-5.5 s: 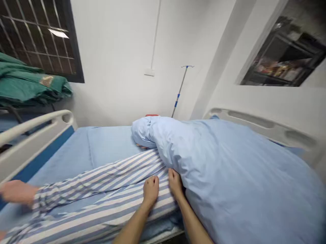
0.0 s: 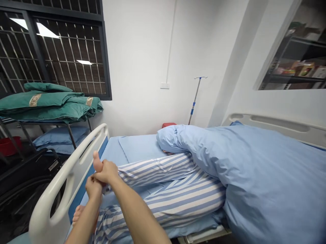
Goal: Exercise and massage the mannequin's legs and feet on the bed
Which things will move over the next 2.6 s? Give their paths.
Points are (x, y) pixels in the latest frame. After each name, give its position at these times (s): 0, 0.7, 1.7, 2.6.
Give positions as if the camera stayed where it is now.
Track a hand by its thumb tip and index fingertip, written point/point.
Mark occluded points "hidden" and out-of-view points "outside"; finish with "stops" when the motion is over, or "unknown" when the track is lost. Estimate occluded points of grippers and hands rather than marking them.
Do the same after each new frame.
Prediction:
mannequin's right leg in striped pajamas: (145, 172) (151, 163) (148, 160) (149, 176)
right hand: (92, 176)/(101, 166) (100, 153)/(108, 148) (102, 148)/(108, 143) (99, 192)/(101, 184)

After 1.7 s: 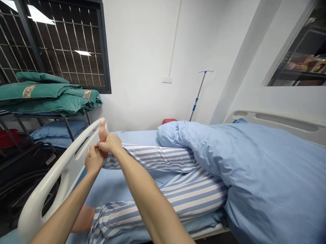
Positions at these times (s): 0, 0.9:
mannequin's right leg in striped pajamas: (148, 157) (149, 174)
left hand: (99, 148)/(100, 148) (78, 239)/(72, 238)
right hand: (99, 144)/(105, 139) (96, 189)/(99, 180)

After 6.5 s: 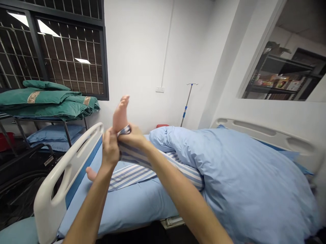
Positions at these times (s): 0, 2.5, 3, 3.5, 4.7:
mannequin's right leg in striped pajamas: (132, 175) (132, 175) (132, 175) (132, 175) (141, 167)
mannequin's left leg in striped pajamas: (153, 161) (148, 201) (151, 202) stops
right hand: (117, 136)/(120, 131) (145, 184)/(145, 187) (145, 185)/(146, 187) (145, 185)/(145, 187) (144, 182)/(143, 183)

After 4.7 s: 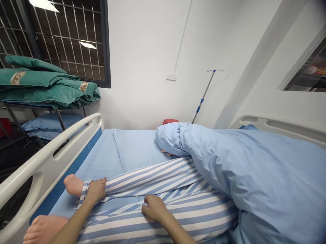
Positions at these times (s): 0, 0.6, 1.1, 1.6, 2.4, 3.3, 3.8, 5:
mannequin's right leg in striped pajamas: (143, 181) (146, 168) (153, 155) (163, 145) (148, 163) (163, 145) (159, 147) (160, 146)
left hand: (102, 192)/(106, 182) (103, 173)/(106, 164) (118, 177)/(119, 168) (140, 176)/(137, 169) (107, 164)/(110, 156) (140, 174)/(138, 168) (129, 172)/(128, 165) (131, 170)/(130, 163)
right hand: (146, 204)/(145, 203) (146, 192)/(147, 187) (157, 166)/(156, 165) (165, 164)/(166, 161) unknown

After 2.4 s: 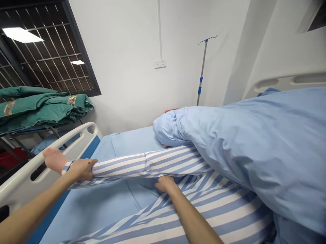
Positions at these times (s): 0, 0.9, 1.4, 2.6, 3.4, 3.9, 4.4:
mannequin's right leg in striped pajamas: (143, 165) (157, 140) (152, 144) (152, 142) (150, 144) (141, 163) (137, 168)
left hand: (91, 176)/(97, 166) (134, 179)/(132, 173) (119, 180)/(119, 172) (120, 178)/(119, 169) (111, 178)/(112, 168) (90, 181)/(94, 171) (94, 186)/(97, 174)

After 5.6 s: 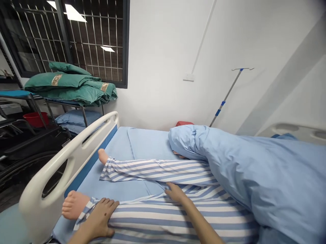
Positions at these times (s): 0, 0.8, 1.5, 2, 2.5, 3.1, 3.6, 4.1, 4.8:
mannequin's left leg in striped pajamas: (158, 218) (155, 209) (165, 202) (191, 178) (188, 177) (191, 177) (191, 179) (174, 188) (157, 211)
left hand: (111, 232)/(120, 206) (106, 219)/(117, 202) (114, 223)/(123, 199) (160, 214)/(160, 194) (163, 212)/(161, 195) (163, 214)/(161, 196) (164, 218)/(161, 198) (132, 208)/(138, 185) (107, 210)/(117, 196)

